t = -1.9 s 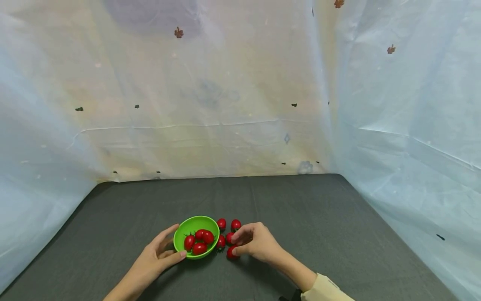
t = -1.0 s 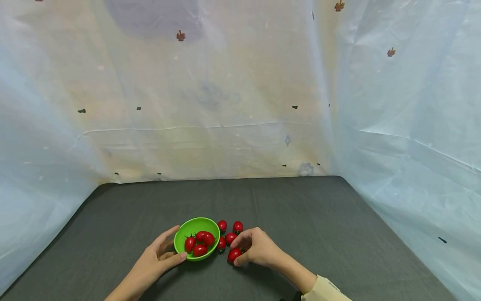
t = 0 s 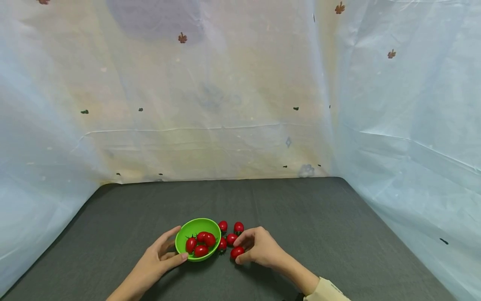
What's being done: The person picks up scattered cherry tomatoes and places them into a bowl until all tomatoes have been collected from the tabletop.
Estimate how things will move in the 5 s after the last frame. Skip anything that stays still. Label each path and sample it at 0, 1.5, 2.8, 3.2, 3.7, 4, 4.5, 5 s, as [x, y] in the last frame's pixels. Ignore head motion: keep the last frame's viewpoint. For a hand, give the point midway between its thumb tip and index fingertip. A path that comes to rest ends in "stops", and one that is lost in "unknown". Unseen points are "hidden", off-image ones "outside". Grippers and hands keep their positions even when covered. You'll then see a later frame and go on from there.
red cherry tomato: [238, 253] [240, 241] [227, 229] [219, 228] [213, 230] [210, 232] [210, 234] [206, 249]
right hand: [232, 256] [234, 244] [220, 232] [212, 231] [206, 232] [204, 234] [202, 236] [214, 222]

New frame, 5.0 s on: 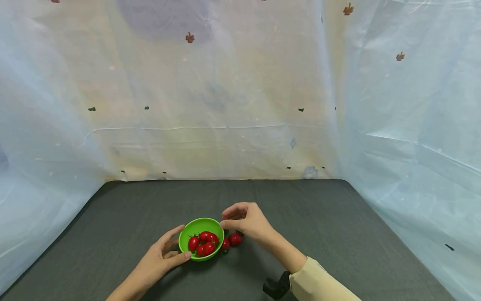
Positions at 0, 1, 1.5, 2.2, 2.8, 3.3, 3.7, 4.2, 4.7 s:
right hand: [218, 222] [237, 219] [239, 224] [238, 228] [236, 230] [235, 231] [236, 230] [237, 229] [241, 227]

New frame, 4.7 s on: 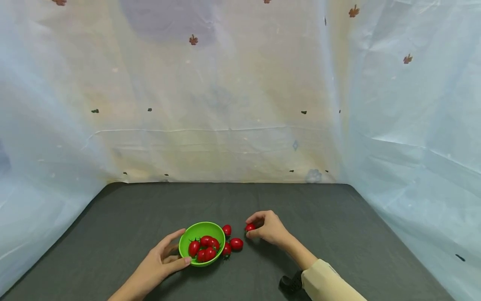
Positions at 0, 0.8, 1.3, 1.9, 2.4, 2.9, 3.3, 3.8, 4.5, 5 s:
red cherry tomato: [250, 228] [249, 220] [238, 221] [227, 227] [214, 231] [207, 238] [199, 247] stops
right hand: [243, 232] [242, 223] [231, 224] [219, 231] [207, 234] [201, 238] [214, 226] [236, 225] [231, 236] [231, 240]

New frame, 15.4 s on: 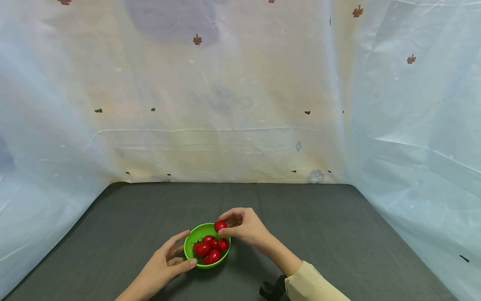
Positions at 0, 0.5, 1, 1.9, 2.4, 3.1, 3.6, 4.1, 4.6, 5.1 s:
red cherry tomato: [220, 227] [205, 232] stops
red cherry tomato: [230, 230] [230, 230] [230, 230] [230, 230] [229, 230] [230, 230] [234, 230] [236, 231] [237, 229] [241, 224]
right hand: [214, 228] [214, 227] [227, 221] [224, 230] [223, 232] [224, 234] [229, 233] [230, 234] [231, 232] [235, 226]

